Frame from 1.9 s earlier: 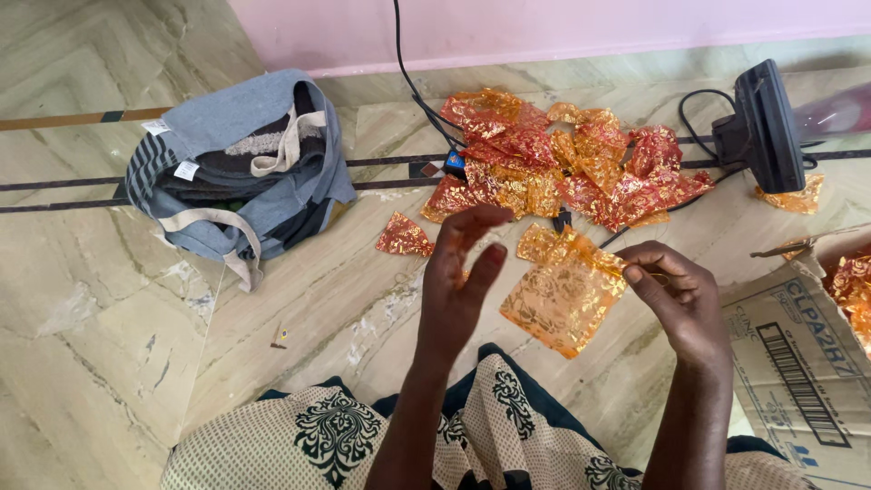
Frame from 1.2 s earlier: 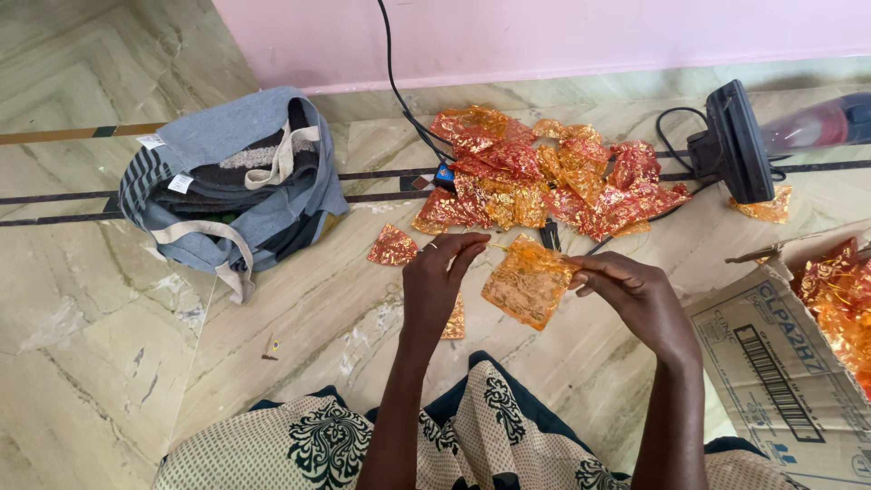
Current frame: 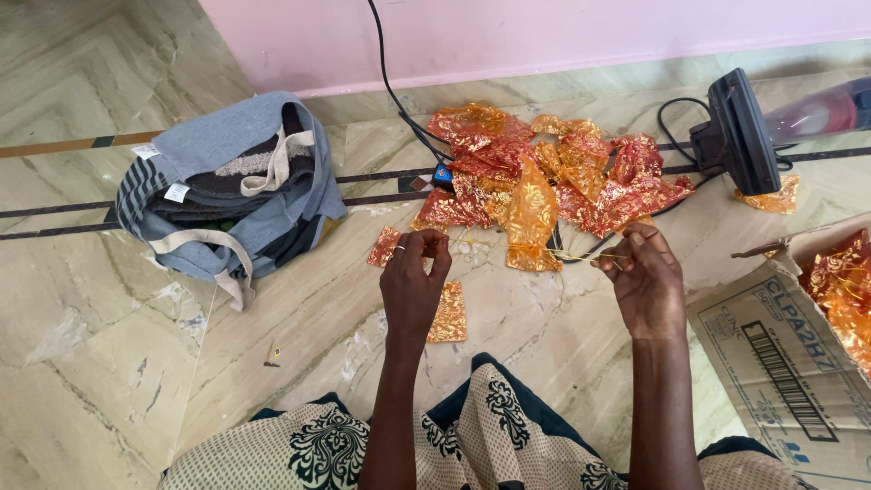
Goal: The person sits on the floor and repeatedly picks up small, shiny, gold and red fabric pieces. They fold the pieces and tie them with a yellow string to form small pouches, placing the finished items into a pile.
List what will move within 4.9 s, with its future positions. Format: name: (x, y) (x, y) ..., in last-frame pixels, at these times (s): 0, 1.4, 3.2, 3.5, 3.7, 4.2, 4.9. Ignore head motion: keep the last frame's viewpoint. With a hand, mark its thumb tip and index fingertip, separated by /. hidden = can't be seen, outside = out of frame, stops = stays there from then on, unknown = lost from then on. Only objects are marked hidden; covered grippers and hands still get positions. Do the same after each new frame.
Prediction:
orange and gold drawstring pouch: (531, 218) (519, 256) (527, 254) stops
flat orange and gold fabric pouch: (448, 313) (448, 313) (443, 311) (441, 312) (452, 311) (502, 202) (522, 205)
red and gold drawstring pouch: (385, 248) (385, 248) (385, 248) (385, 248) (385, 248) (385, 248) (488, 277)
left hand: (445, 243)/(438, 240) (436, 242)/(445, 235) (438, 292)/(426, 276) (451, 336)/(435, 303) (455, 332)/(445, 304) (469, 255)/(445, 227) (499, 253)/(502, 238)
right hand: (634, 238)/(626, 228) (602, 245)/(593, 251) unknown

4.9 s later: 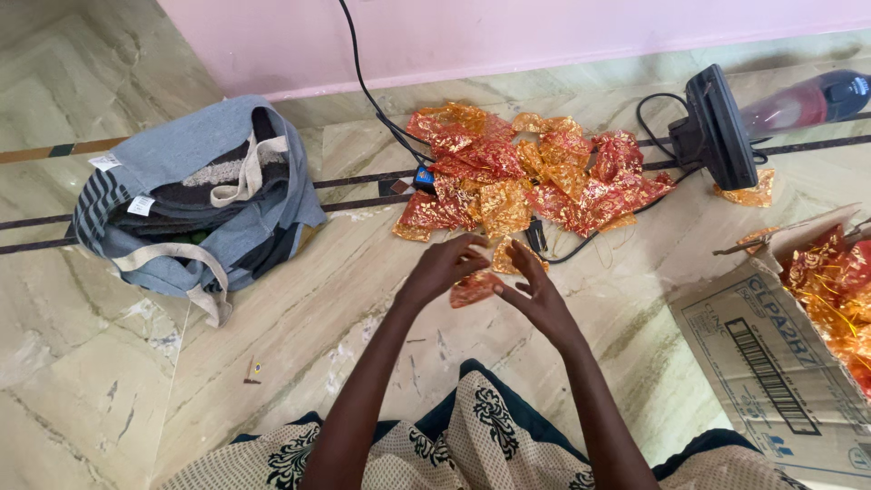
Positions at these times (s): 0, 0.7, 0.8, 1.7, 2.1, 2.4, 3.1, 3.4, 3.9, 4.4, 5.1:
red and gold drawstring pouch: (474, 287) (510, 293) (513, 268) (501, 287) (490, 289) (495, 293) (504, 284) (498, 285) (499, 283) (497, 285) (493, 290)
left hand: (483, 259)/(485, 243) (502, 265)/(493, 256) (490, 258)/(481, 250) (481, 266)/(475, 258) (474, 277)/(467, 265) (480, 272)/(469, 263) (463, 265)/(452, 247) (455, 260)/(449, 239) (453, 262)/(454, 249) (450, 261)/(450, 248) (445, 260)/(446, 247)
right hand: (500, 289)/(518, 247) (539, 260)/(537, 255) (550, 255)/(548, 252) (524, 265)/(525, 260) (510, 269)/(509, 269) (532, 262)/(526, 254) (554, 262)/(553, 242) (545, 270)/(541, 234) (552, 260)/(546, 245) (565, 255)/(554, 244) (536, 272)/(542, 245)

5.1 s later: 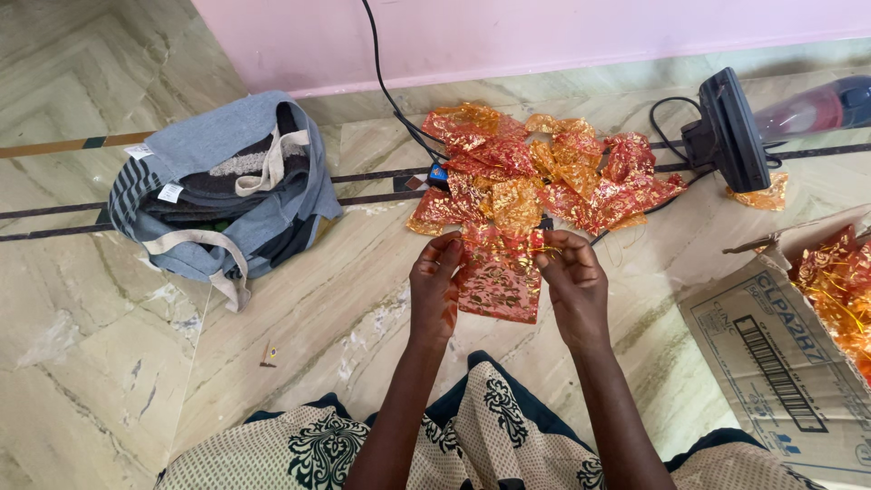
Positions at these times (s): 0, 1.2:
left hand: (455, 248)/(456, 237) (415, 235)/(413, 231)
right hand: (543, 260)/(550, 235) (639, 233)/(631, 228)

